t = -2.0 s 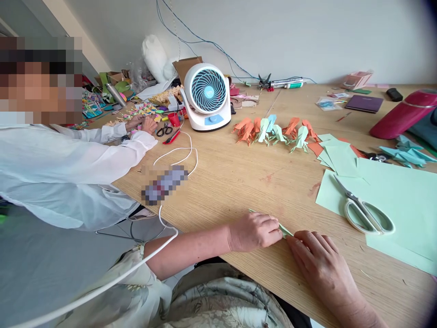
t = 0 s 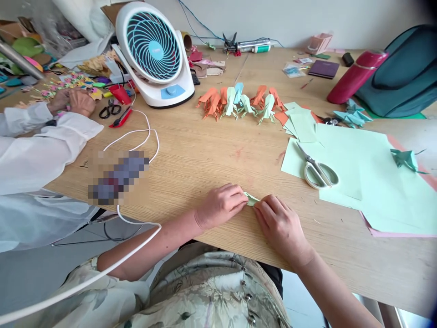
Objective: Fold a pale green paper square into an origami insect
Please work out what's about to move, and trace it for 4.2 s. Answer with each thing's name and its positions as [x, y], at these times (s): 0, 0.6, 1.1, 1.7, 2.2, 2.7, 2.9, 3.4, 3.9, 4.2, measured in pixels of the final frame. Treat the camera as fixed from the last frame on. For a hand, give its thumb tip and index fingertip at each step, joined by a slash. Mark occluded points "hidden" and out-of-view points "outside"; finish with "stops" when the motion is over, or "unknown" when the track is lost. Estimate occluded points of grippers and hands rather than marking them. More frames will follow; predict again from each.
right hand: [260, 207]/[257, 214] [261, 206]/[258, 211] [274, 209]/[270, 212] [265, 207]/[263, 209] [259, 206]/[256, 207] [257, 207]/[255, 213] [257, 206]/[255, 212] [271, 212]/[266, 211] [267, 209]/[266, 212] [265, 209]/[266, 212]

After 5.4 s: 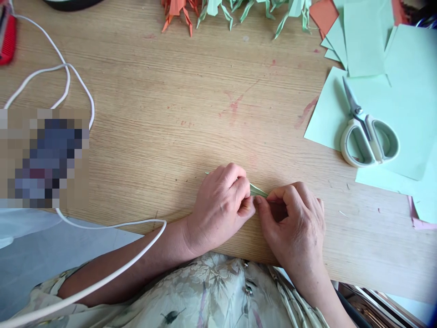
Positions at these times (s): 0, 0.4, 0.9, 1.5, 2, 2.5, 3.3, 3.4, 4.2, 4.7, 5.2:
pale green folded paper piece: [253, 189] [256, 191] [251, 190] [245, 184] [240, 183] stops
left hand: [245, 194]/[244, 200] [244, 194]/[249, 195] [243, 195]/[261, 185] [247, 208]/[259, 195] [237, 213]/[259, 200] [242, 228]/[260, 198] [241, 231]/[262, 201] [242, 231]/[261, 201] [243, 233]/[256, 195] stops
right hand: [261, 198]/[270, 208] [263, 198]/[269, 205] [263, 197]/[268, 203] [266, 199]/[270, 202] [271, 200]/[272, 204] [276, 205]/[273, 205] [285, 205]/[281, 206] [289, 207]/[284, 207] [277, 200]/[279, 208] [285, 203]/[284, 203] [287, 196]/[285, 200]

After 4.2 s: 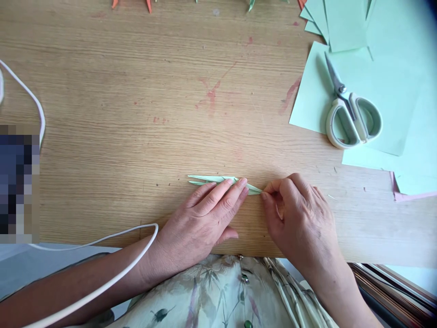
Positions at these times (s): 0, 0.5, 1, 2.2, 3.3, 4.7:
right hand: [268, 193]/[269, 201] [276, 195]/[274, 195] [277, 187]/[275, 192] [272, 213]/[258, 194] [275, 216]/[266, 191] [270, 208]/[264, 190]

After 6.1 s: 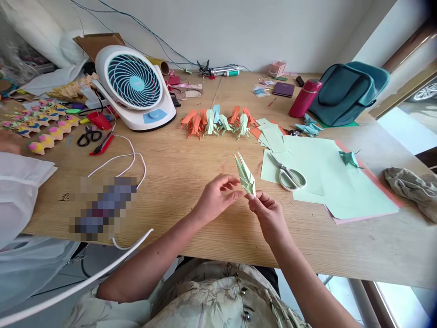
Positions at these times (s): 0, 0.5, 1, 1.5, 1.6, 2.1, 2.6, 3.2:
pale green folded paper piece: [246, 177] [240, 170] [239, 170] [240, 170] [241, 168] [243, 170] [246, 175] [244, 178]
left hand: [245, 192]/[240, 184] [248, 182]/[242, 187] [245, 181]/[237, 187] [247, 181]/[239, 186] [246, 180]/[238, 186] [244, 182]/[236, 186] [244, 185]/[241, 189] [242, 189]/[237, 197]
right hand: [249, 196]/[252, 207] [242, 186]/[241, 197] [237, 186]/[244, 198] [238, 186]/[245, 195] [239, 186]/[246, 195] [239, 188]/[246, 194] [240, 195]/[248, 200] [236, 198]/[245, 205]

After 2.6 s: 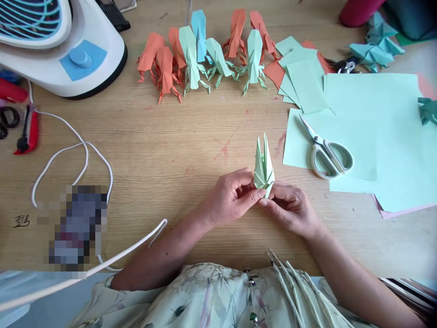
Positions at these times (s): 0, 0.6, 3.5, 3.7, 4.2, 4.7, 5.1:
pale green folded paper piece: [264, 170] [264, 182] [286, 152] [286, 159] [281, 156] [275, 154] [277, 154]
left hand: [264, 191]/[257, 197] [263, 205]/[254, 213] [380, 280]/[347, 274] [269, 175]/[259, 195] [233, 155]/[232, 179] [249, 166]/[229, 183] [242, 160]/[244, 176]
right hand: [256, 203]/[269, 211] [253, 216]/[264, 218] [274, 194]/[283, 202] [275, 190]/[280, 200] [269, 185]/[279, 200] stops

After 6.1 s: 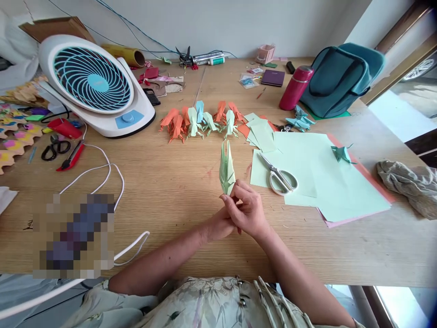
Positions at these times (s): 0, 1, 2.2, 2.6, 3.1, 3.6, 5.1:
pale green folded paper piece: [227, 171] [218, 177] [218, 180] [219, 181] [215, 181] [221, 194] [226, 193]
right hand: [225, 194]/[236, 206] [216, 199]/[225, 208] [218, 199]/[226, 209] [217, 199]/[224, 209] [217, 200]/[229, 210] [225, 192]/[227, 197] [224, 193]/[230, 196]

